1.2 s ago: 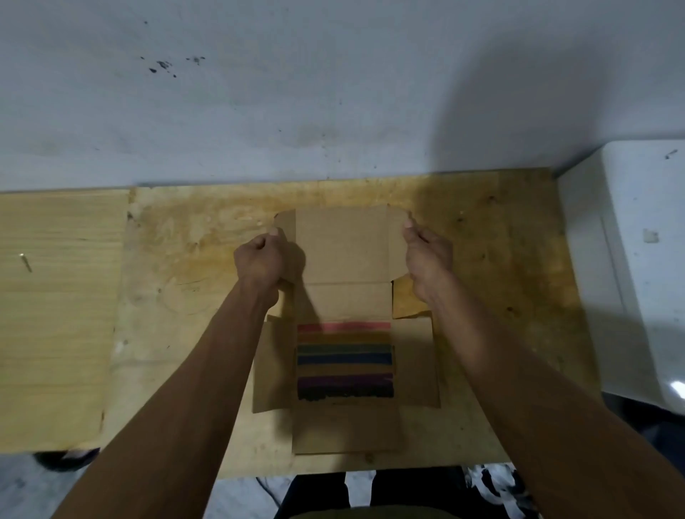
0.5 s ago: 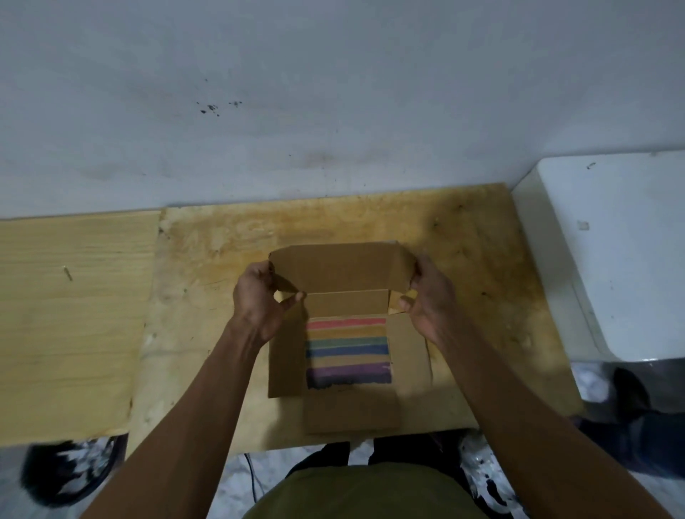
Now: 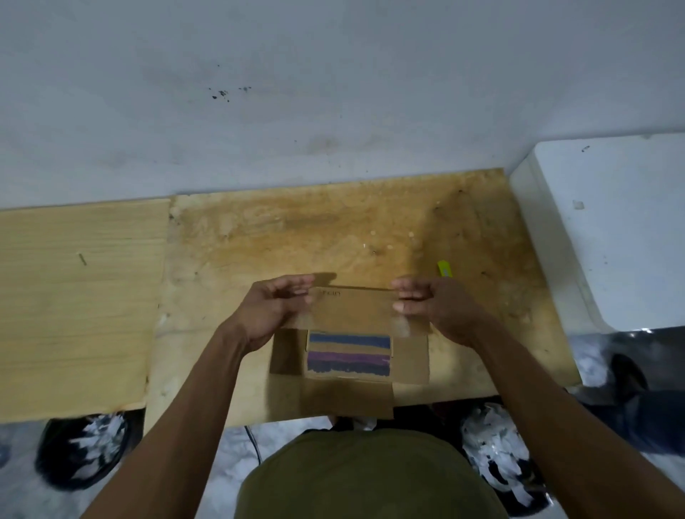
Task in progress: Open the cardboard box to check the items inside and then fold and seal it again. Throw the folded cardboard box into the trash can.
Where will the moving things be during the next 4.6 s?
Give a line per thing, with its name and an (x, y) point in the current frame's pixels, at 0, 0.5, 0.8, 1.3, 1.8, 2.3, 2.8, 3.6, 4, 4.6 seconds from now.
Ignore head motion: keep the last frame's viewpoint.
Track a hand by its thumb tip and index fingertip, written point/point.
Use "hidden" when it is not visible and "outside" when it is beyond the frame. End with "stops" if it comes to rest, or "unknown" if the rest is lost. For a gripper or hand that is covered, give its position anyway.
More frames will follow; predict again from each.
brown cardboard box: (349, 345) (350, 330) (352, 303) (353, 314) (352, 316) (351, 316) (350, 317) (363, 306) (439, 342) outside
left hand: (311, 301)/(316, 282) (315, 305)/(314, 263) (315, 299)/(317, 256) (336, 325)/(324, 295) (329, 334)/(319, 298) (318, 316)/(295, 287) (336, 318)/(339, 303) (354, 302)/(316, 267) (427, 324)/(417, 295) outside
right hand: (397, 309)/(392, 286) (390, 296)/(385, 267) (393, 288)/(383, 255) (384, 317)/(379, 291) (383, 325)/(381, 294) (378, 318)/(410, 280) (370, 310)/(370, 302) (382, 302)/(405, 280) (465, 333)/(496, 321) outside

